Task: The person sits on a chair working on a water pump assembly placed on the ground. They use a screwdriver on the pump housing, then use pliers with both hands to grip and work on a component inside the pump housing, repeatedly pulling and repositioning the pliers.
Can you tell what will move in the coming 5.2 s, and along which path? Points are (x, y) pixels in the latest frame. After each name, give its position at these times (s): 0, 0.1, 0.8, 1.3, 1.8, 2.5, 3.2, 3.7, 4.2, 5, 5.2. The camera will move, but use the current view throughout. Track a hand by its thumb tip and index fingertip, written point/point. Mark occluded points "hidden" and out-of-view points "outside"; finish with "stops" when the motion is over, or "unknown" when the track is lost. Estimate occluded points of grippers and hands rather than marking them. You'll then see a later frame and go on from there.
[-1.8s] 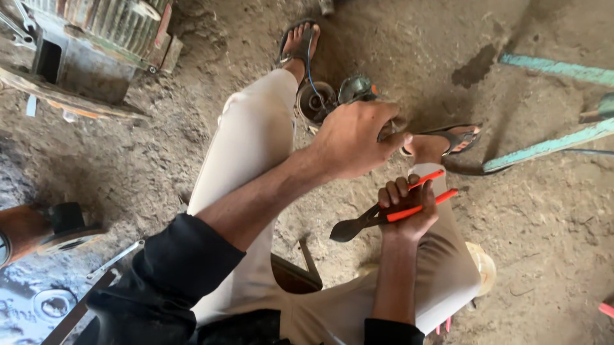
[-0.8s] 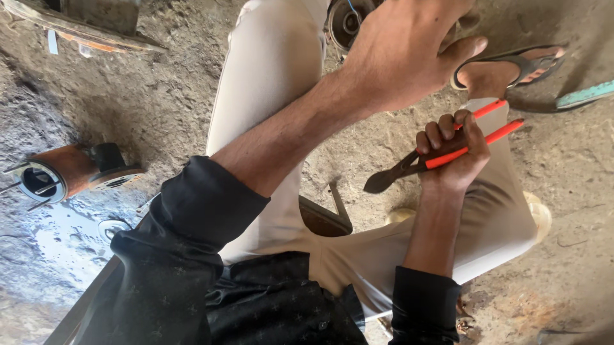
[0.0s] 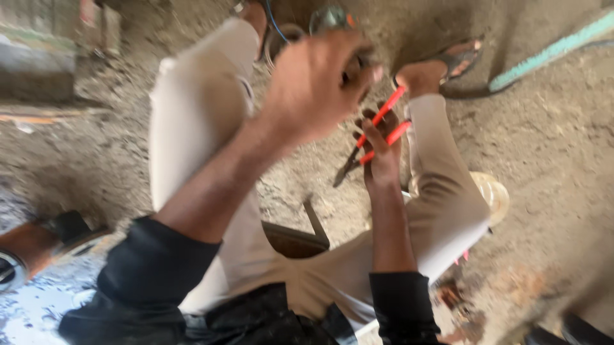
red-handled pliers: (372, 140) (371, 140) (381, 116) (388, 117) (406, 94) (391, 96) (393, 100) (380, 105) (392, 100) (385, 98) (384, 96)
left hand: (378, 75)/(364, 55) (377, 90)/(367, 59) (389, 59)/(386, 40) outside/(354, 14) outside/(336, 30) (339, 12)/(353, 6) (341, 20)/(351, 19) (342, 18)/(350, 23) (342, 19)/(350, 16) (341, 21)/(337, 28) (337, 18)/(346, 11)
right hand: (368, 125)/(379, 107) (366, 126)/(375, 109) (372, 107)/(397, 88) (383, 104)/(407, 96) (397, 85)/(425, 74) (391, 81)/(412, 75) (394, 83)/(424, 74) (383, 83)/(404, 77) (406, 76)/(413, 76) (400, 76)/(410, 72) (390, 73)/(404, 63)

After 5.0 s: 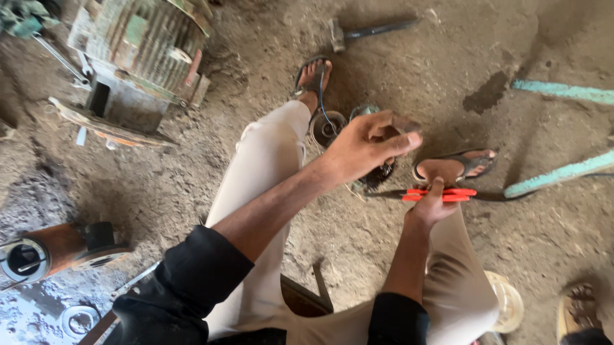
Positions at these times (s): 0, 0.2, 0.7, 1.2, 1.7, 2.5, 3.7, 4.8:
red-handled pliers: (422, 196) (422, 194) (371, 201) (341, 205) (332, 221) (326, 221) (327, 216) (329, 221)
left hand: (415, 142)/(405, 143) (413, 140)/(414, 133) (422, 143)/(418, 138) (430, 147)/(420, 142) (425, 148)/(419, 139) (415, 142)/(395, 142) (415, 150)/(397, 146) (324, 46)/(296, 28)
right hand: (439, 181)/(447, 179) (430, 176)/(442, 171) (372, 177)/(384, 175) (327, 199)/(348, 185) (315, 216)/(337, 198) (310, 223)/(333, 206) (313, 210)/(330, 199) (312, 218)/(336, 194)

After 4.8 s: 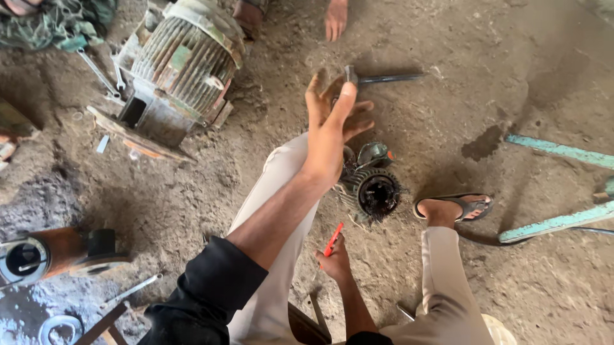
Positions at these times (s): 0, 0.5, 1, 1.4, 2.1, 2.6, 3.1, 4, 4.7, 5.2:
red-handled pliers: (330, 249) (331, 246) (327, 261) (322, 263) (314, 250) (311, 250) (292, 238) stops
green-handled screwdriver: hidden outside outside (231, 12) (434, 173) (441, 169) (440, 179) (449, 176) (441, 178) (451, 198)
left hand: (349, 89)/(324, 71) outside outside outside (431, 188)/(430, 176) (440, 185)/(432, 167) (450, 191)/(434, 182) (355, 187)/(340, 186) (359, 190)/(344, 185) (362, 189)/(347, 185)
right hand: (313, 245)/(338, 224) (314, 248)/(335, 229) (313, 264)/(333, 246) (306, 264)/(334, 245) (297, 255)/(325, 240) (287, 255)/(324, 239) (478, 196)/(485, 194) (496, 153)/(486, 163) (482, 157)/(475, 162) (513, 195)/(501, 201)

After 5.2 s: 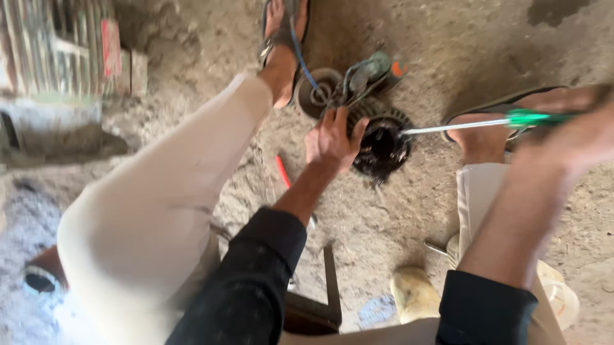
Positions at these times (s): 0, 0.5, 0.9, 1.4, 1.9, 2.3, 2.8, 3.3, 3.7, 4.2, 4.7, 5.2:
green-handled screwdriver: (504, 122) (514, 112) (516, 106) (505, 144) (404, 199) (504, 121) (482, 68) (466, 183) (472, 172) (514, 108) (488, 134) (514, 92)
right hand: outside/(594, 100) outside/(606, 96) outside/(609, 86) outside/(593, 157) (421, 234)/(401, 245) outside/(594, 112) outside/(551, 11) (550, 203)/(525, 201) (471, 185)/(489, 164) (524, 89)/(556, 102) (504, 147)/(524, 141) (511, 81)/(535, 87)

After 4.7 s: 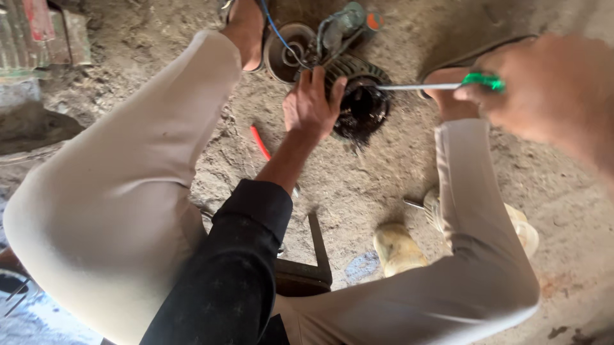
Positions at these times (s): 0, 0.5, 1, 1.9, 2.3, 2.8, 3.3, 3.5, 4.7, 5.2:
green-handled screwdriver: (460, 86) (481, 40) (471, 30) (446, 26) (434, 59) (387, 104) (448, 71) (442, 92) (375, 127) (367, 154)
left hand: (343, 78)/(322, 80) (344, 82)/(324, 75) (339, 74)/(319, 76) (338, 73)/(318, 72) (343, 73)/(317, 71) (340, 71)/(316, 71) (351, 64)/(323, 59) (349, 66)/(323, 66) (344, 64)/(318, 64) (344, 60)/(316, 58)
right hand: (476, 99)/(494, 92) (482, 30)/(504, 36) outside outside (437, 33)/(489, 36) (386, 104)/(421, 106) (481, 67)/(486, 55) (477, 93)/(488, 76) (384, 141)/(390, 122) (351, 151)/(371, 129)

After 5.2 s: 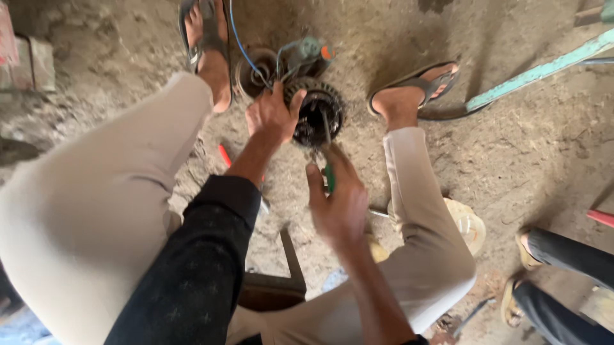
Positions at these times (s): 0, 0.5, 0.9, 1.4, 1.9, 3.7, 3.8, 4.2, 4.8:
red-handled pliers: (240, 172) (240, 172) (240, 172) (240, 172) (240, 172) hidden (335, 133) (322, 150) (311, 148)
green-handled screwdriver: (330, 158) (323, 154) (305, 165) (370, 170) (304, 183) hidden (286, 164) (286, 164) hidden
left hand: (304, 90)/(280, 90) (302, 93)/(279, 93) (299, 93)/(275, 92) (298, 90)/(273, 89) (216, 135)/(199, 142) unknown
right hand: (317, 164)/(333, 144) (312, 172)/(320, 150) (284, 184)/(285, 183) (353, 188)/(352, 187) (280, 193)/(285, 187) unknown

